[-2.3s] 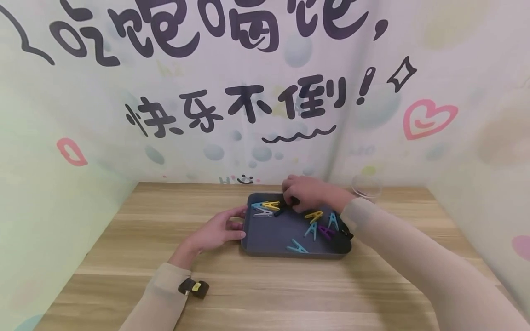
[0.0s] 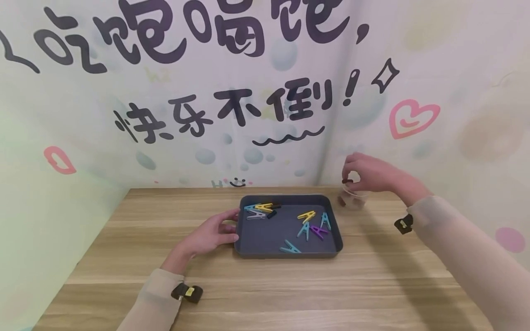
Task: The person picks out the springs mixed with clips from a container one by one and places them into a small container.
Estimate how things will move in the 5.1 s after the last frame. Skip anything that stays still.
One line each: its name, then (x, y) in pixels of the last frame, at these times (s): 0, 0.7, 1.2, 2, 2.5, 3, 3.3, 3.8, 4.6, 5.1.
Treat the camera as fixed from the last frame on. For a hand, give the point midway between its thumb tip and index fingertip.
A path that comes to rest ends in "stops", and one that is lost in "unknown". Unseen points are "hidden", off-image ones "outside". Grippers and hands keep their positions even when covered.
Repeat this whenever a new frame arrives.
small dark brown spring: (277, 207) (277, 207) (277, 207) (277, 207) (277, 207) (277, 207) (277, 207) (276, 205) (279, 202) (291, 197)
right hand: (346, 185) (356, 184) (338, 179) (305, 188) (285, 192) (275, 203) (275, 206) (277, 208) (280, 207) (287, 200)

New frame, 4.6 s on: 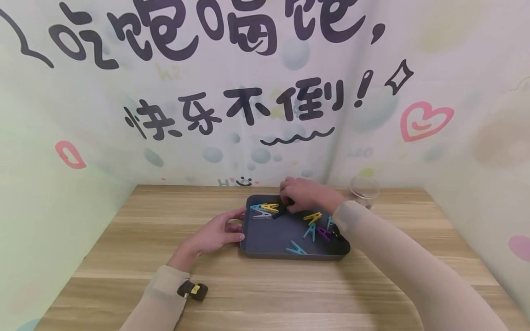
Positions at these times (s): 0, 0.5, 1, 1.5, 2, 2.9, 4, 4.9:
small dark brown spring: (286, 203) (298, 198) (307, 195) (321, 191) (339, 185) (370, 184) hidden hidden
right hand: (286, 208) (293, 201) (307, 198) (322, 194) (341, 189) (371, 189) (348, 179) (300, 190)

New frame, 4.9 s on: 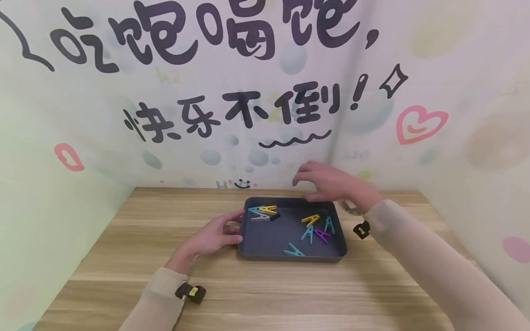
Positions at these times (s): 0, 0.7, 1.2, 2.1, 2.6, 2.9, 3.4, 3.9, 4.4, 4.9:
small black spring: (275, 216) (275, 216) (275, 216) (276, 216) (281, 213) (288, 208) (305, 199) (318, 194) (335, 190) (357, 187)
right hand: (298, 191) (277, 206) (274, 215) (277, 220) (281, 215) (288, 209) (305, 201) (318, 196) (335, 193) (356, 191)

